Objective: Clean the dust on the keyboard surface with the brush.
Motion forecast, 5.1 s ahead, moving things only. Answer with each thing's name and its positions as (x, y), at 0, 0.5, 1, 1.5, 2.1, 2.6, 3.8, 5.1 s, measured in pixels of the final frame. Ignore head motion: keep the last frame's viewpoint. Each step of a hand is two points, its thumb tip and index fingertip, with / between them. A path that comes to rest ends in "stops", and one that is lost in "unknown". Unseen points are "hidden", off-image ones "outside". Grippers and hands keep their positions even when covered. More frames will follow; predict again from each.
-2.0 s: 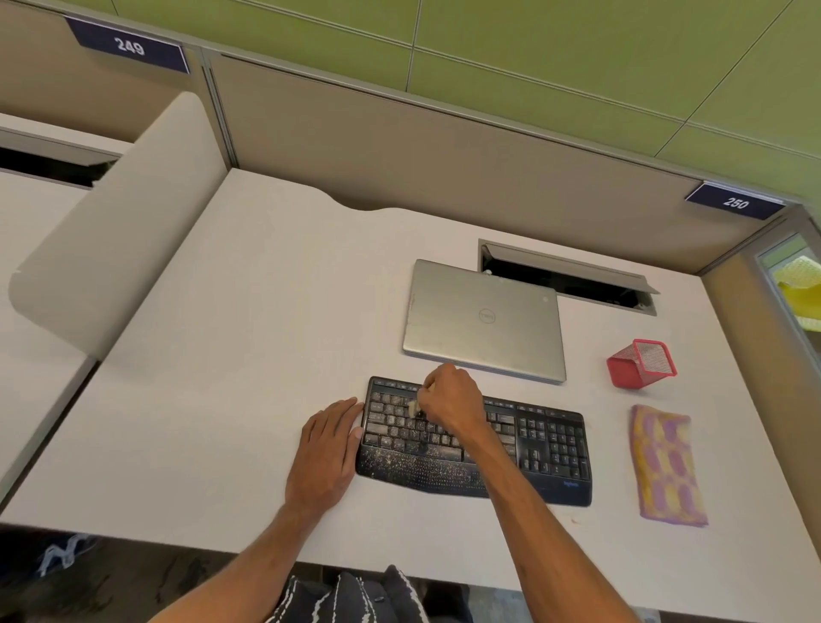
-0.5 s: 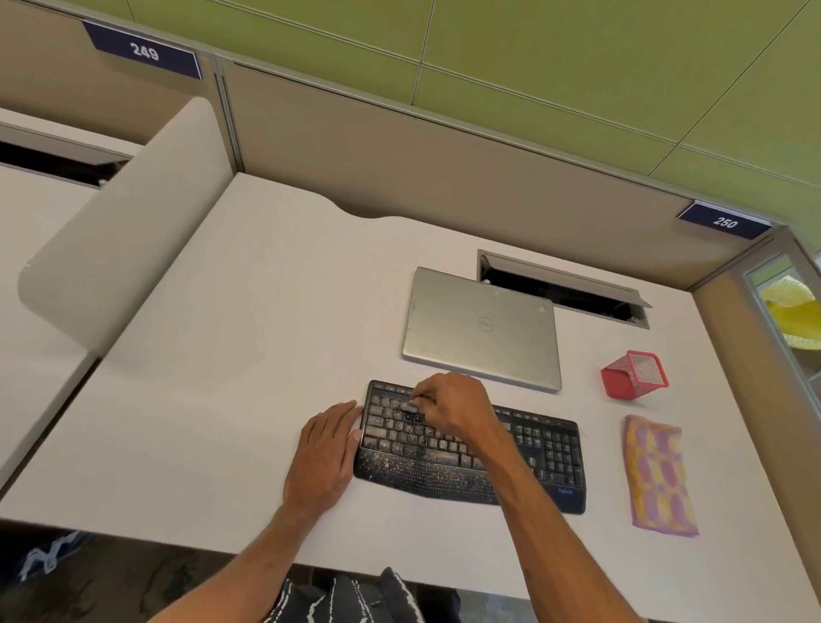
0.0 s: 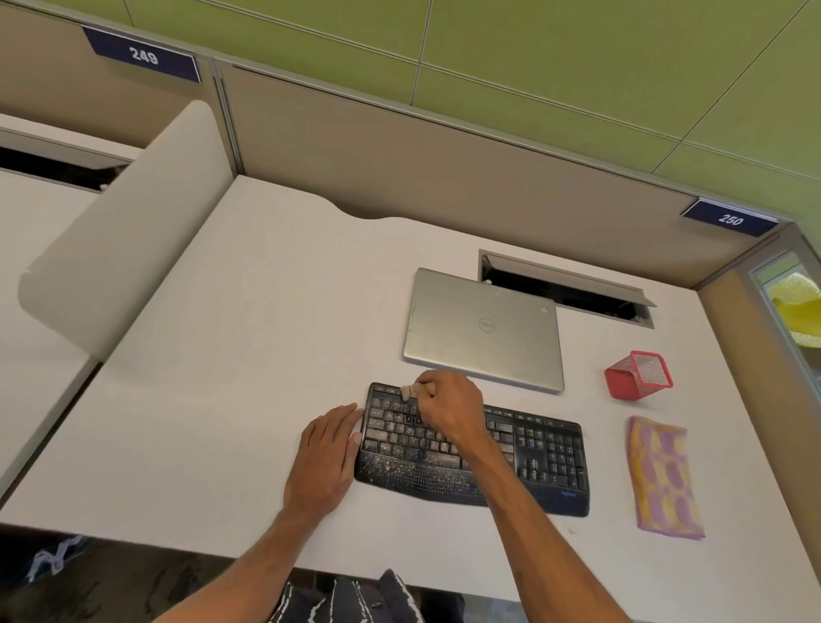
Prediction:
small cleaning brush: (410, 392) (406, 404) (408, 397) (393, 406) (389, 405) (398, 397) (390, 402) (372, 393)
right hand: (417, 382)/(414, 383) (413, 397)/(412, 399) (418, 388)/(415, 392) (392, 400)/(388, 393) (385, 394)/(386, 393) (407, 386)/(404, 389) (397, 395)/(394, 399) (379, 386)/(377, 382)

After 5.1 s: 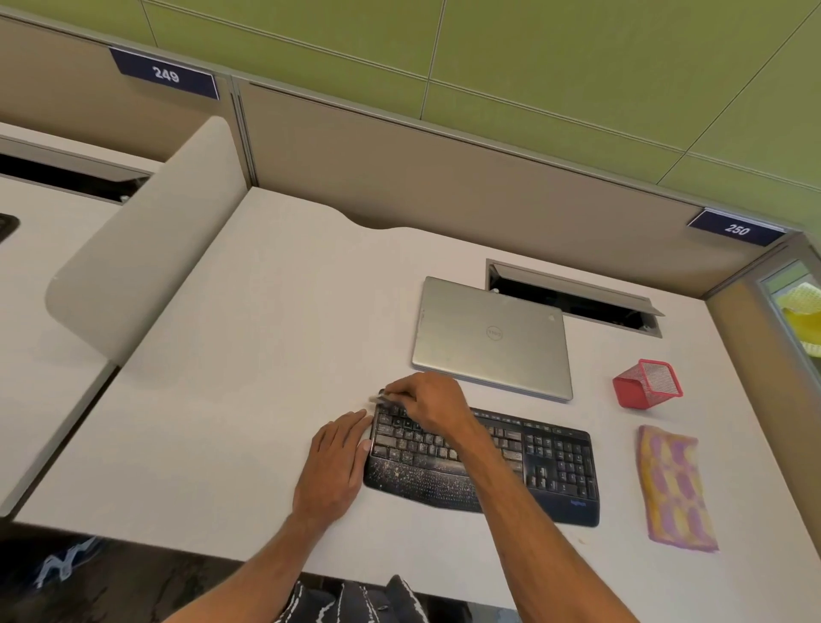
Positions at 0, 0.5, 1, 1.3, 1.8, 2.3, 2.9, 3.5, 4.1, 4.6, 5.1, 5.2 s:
small cleaning brush: (382, 398) (389, 400) (417, 409) (396, 409) (402, 408) (396, 403) (381, 392) (387, 411) (387, 400) (389, 405) (393, 420) (376, 418)
right hand: (389, 391)/(386, 388) (394, 393)/(393, 393) (414, 403)/(414, 397) (394, 402)/(392, 399) (401, 401)/(401, 397) (404, 396)/(398, 399) (383, 385)/(383, 385) (393, 402)/(391, 401) (392, 395)/(392, 390) (390, 397)/(389, 396) (394, 411)/(392, 410) (382, 411)/(380, 405)

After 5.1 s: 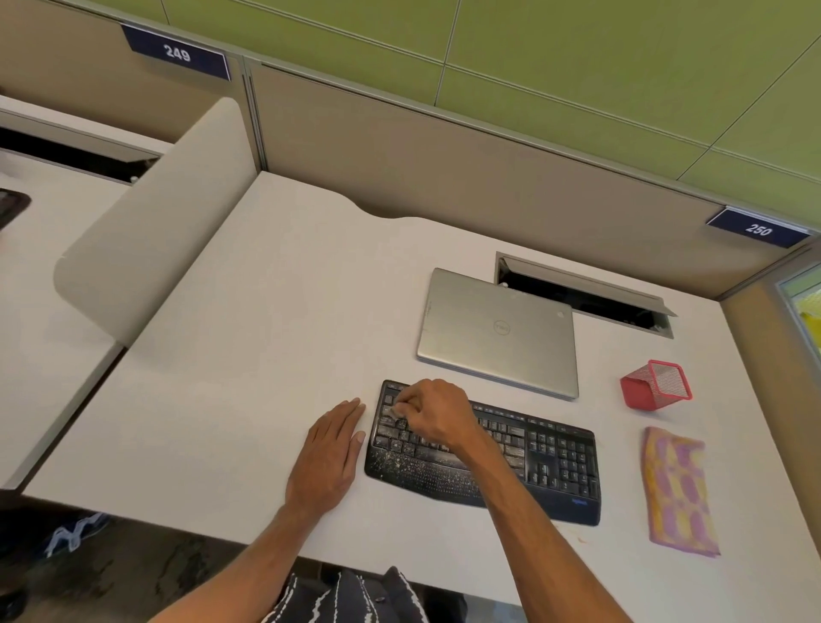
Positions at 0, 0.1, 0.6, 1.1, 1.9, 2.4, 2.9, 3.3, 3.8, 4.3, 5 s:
small cleaning brush: (396, 411) (379, 409) (392, 408) (374, 393) (385, 399) (407, 405) (403, 415) (402, 414) (410, 413) (395, 413) (414, 410)
right hand: (397, 403)/(395, 402) (385, 402)/(383, 396) (392, 403)/(390, 399) (382, 387)/(380, 383) (393, 392)/(391, 388) (416, 395)/(412, 399) (411, 403)/(408, 405) (409, 402)/(407, 405) (415, 405)/(410, 402) (402, 405)/(399, 402) (426, 404)/(420, 402)

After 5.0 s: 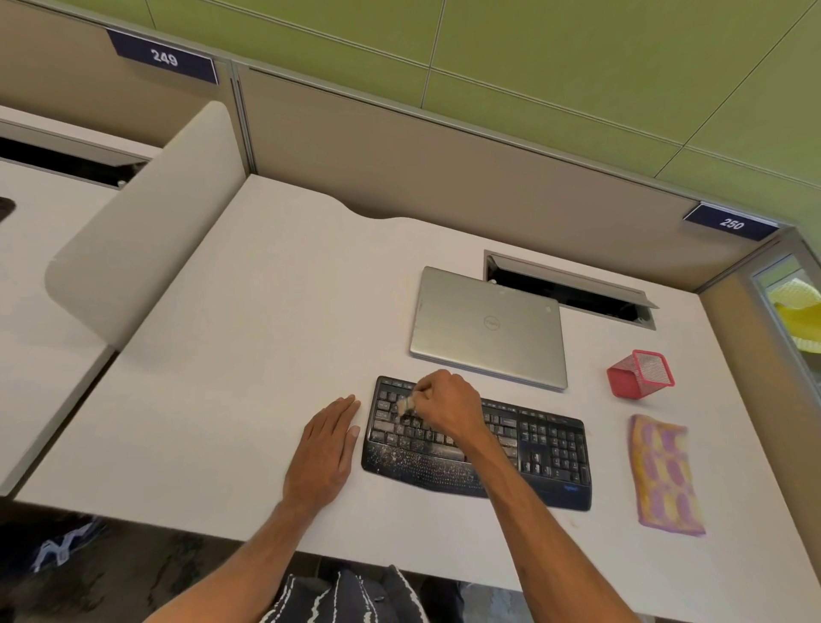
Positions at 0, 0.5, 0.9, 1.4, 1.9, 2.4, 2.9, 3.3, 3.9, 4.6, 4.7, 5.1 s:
small cleaning brush: (409, 403) (408, 403) (407, 405) (428, 408) (414, 408) (422, 404) (416, 409) (418, 411) (410, 409) (437, 410) stops
right hand: (420, 397)/(415, 396) (420, 401)/(416, 403) (420, 405)/(414, 409) (428, 403)/(424, 399) (417, 401)/(415, 398) (432, 397)/(426, 401) (428, 406)/(421, 409) (431, 405)/(424, 409) (419, 406)/(415, 402) (449, 403)/(443, 408) stops

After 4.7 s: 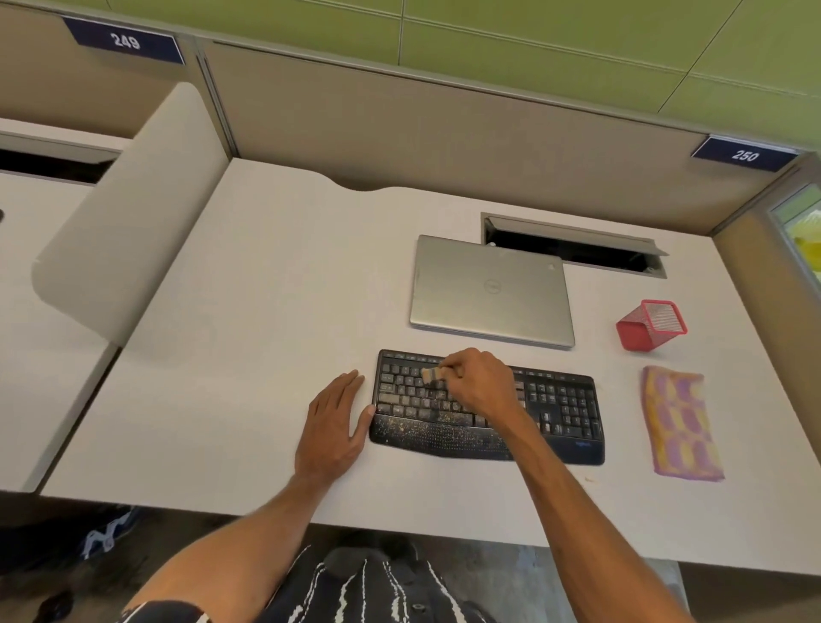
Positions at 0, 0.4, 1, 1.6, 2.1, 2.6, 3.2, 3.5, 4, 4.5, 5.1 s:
small cleaning brush: (434, 374) (437, 374) (430, 380) (434, 383) (453, 384) (444, 374) (438, 383) (440, 380) (457, 385) (453, 382) (454, 375)
right hand: (447, 368)/(441, 372) (446, 368)/(441, 373) (441, 373)/(435, 380) (439, 378)/(437, 375) (456, 377)/(458, 376) (455, 369)/(450, 373) (449, 383)/(443, 387) (450, 380)/(444, 384) (457, 379)/(460, 373) (461, 373)/(461, 372) (468, 375)/(462, 379)

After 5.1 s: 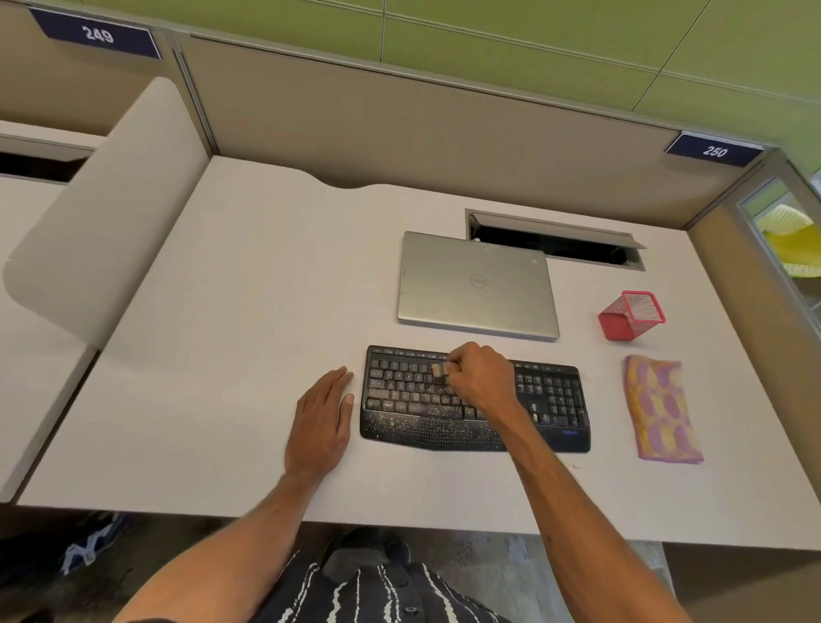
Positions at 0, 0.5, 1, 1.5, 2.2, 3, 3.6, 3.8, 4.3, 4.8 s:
small cleaning brush: (443, 369) (437, 376) (437, 375) (452, 375) (451, 379) (449, 365) (455, 379) (447, 378) (459, 377) (460, 375)
right hand: (456, 368)/(451, 372) (449, 378)/(444, 379) (443, 369)/(442, 369) (458, 367)/(458, 367) (460, 366)/(459, 365) (458, 358)/(457, 358) (460, 369)/(461, 367) (454, 368)/(455, 367) (473, 372)/(469, 372) (474, 369)/(471, 371)

